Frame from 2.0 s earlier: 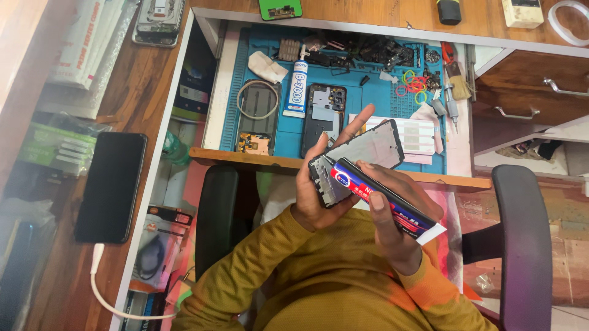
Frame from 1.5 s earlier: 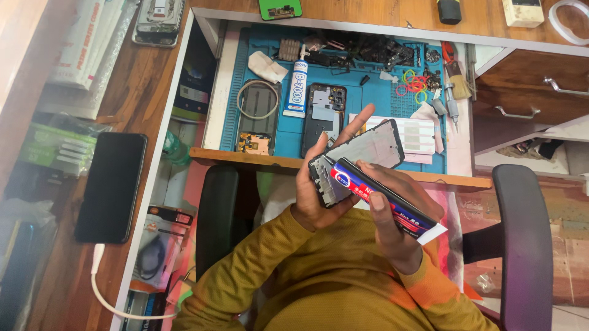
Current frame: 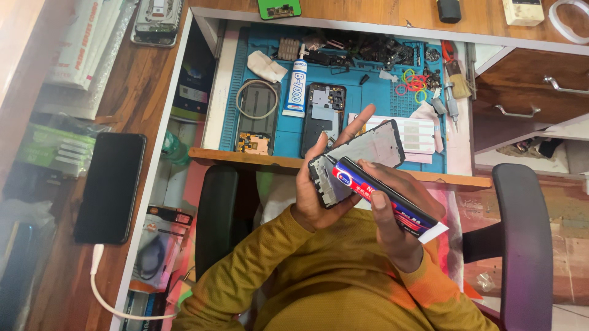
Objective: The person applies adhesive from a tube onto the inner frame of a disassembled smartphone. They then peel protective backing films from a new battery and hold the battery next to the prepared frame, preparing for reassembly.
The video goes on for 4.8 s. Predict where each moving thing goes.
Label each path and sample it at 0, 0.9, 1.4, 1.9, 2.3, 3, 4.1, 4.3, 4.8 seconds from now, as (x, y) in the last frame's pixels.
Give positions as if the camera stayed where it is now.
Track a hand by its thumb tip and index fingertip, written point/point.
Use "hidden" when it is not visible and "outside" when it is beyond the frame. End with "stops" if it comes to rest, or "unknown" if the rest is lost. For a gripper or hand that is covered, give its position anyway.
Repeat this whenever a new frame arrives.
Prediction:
red, blue and black adhesive tube: (387, 199) (391, 196) (390, 196) (391, 195) (394, 194) (398, 190) stops
right hand: (376, 190)/(372, 166) (380, 188)/(377, 164) (379, 188)/(375, 164) (380, 186)/(377, 163) (382, 184)/(379, 161) (388, 179)/(385, 157) (388, 179)/(386, 157) (386, 180)/(385, 158) (390, 177)/(387, 154)

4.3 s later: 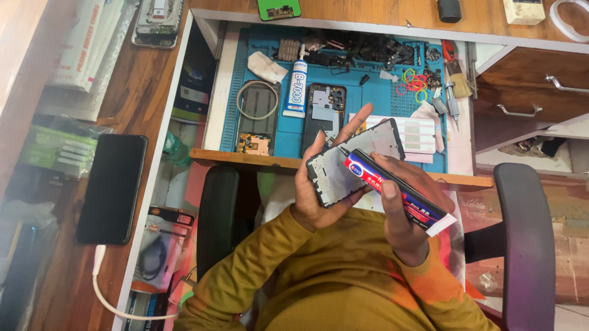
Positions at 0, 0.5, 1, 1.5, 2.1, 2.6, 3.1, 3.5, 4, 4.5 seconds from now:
red, blue and black adhesive tube: (399, 190) (401, 187) (401, 186) (403, 187) (405, 185) (407, 184) (409, 184) (407, 184) (411, 184) (414, 183)
right hand: (386, 180)/(385, 158) (391, 177)/(387, 155) (392, 176)/(388, 154) (392, 177)/(390, 154) (396, 174)/(393, 151) (397, 173)/(395, 152) (398, 173)/(396, 151) (396, 173)/(395, 152) (400, 172)/(399, 150) (404, 170)/(402, 149)

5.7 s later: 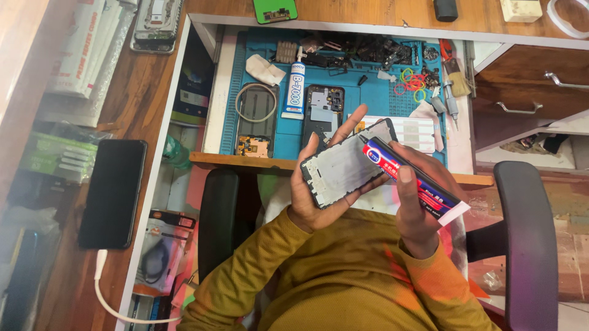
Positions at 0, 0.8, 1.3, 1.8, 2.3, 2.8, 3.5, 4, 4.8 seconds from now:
red, blue and black adhesive tube: (413, 180) (417, 178) (421, 177) (423, 177) (424, 178) (423, 179) (427, 178) (428, 178) (433, 177)
right hand: (403, 168)/(401, 146) (407, 166)/(405, 145) (413, 165)/(409, 145) (413, 166)/(410, 146) (415, 168)/(413, 145) (415, 169)/(412, 146) (420, 168)/(417, 144) (421, 168)/(418, 144) (425, 166)/(424, 143)

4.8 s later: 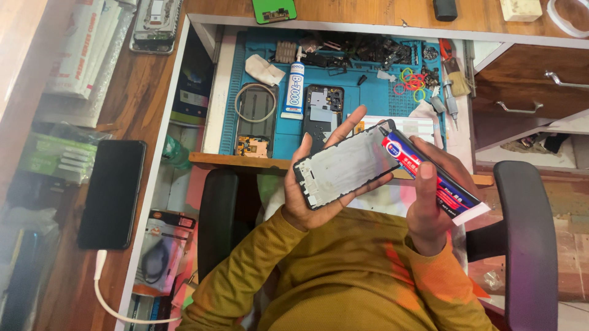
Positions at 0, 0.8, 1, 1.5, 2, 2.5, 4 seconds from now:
right hand: (425, 166)/(424, 143) (428, 164)/(426, 143) (424, 165)/(423, 143) (431, 163)/(428, 141) (433, 162)/(431, 140) (435, 160)/(433, 140) (436, 156)/(432, 137)

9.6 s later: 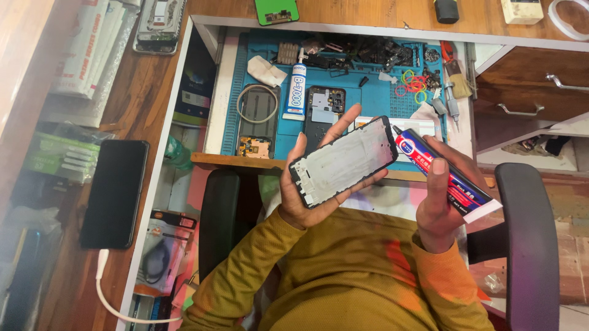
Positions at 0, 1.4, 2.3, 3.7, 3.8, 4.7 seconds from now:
smartphone inner frame: (343, 162) (342, 161) (342, 160) (350, 182) stops
red, blue and black adhesive tube: (445, 174) (447, 177) (475, 152) (351, 148) (353, 145) (352, 142)
small black tube cap: (363, 81) (363, 81) (363, 81) (363, 81) (363, 81) (398, 79)
left hand: (297, 129)/(355, 107) (296, 128)/(352, 106) (291, 126)/(351, 105) (281, 124)/(365, 118) (284, 125)/(363, 117) (286, 126)/(364, 117)
right hand: (438, 163)/(436, 143) (440, 164)/(436, 148) (513, 154)/(476, 131) (377, 144)/(358, 125) (369, 125)/(364, 109) (398, 68)/(384, 60)

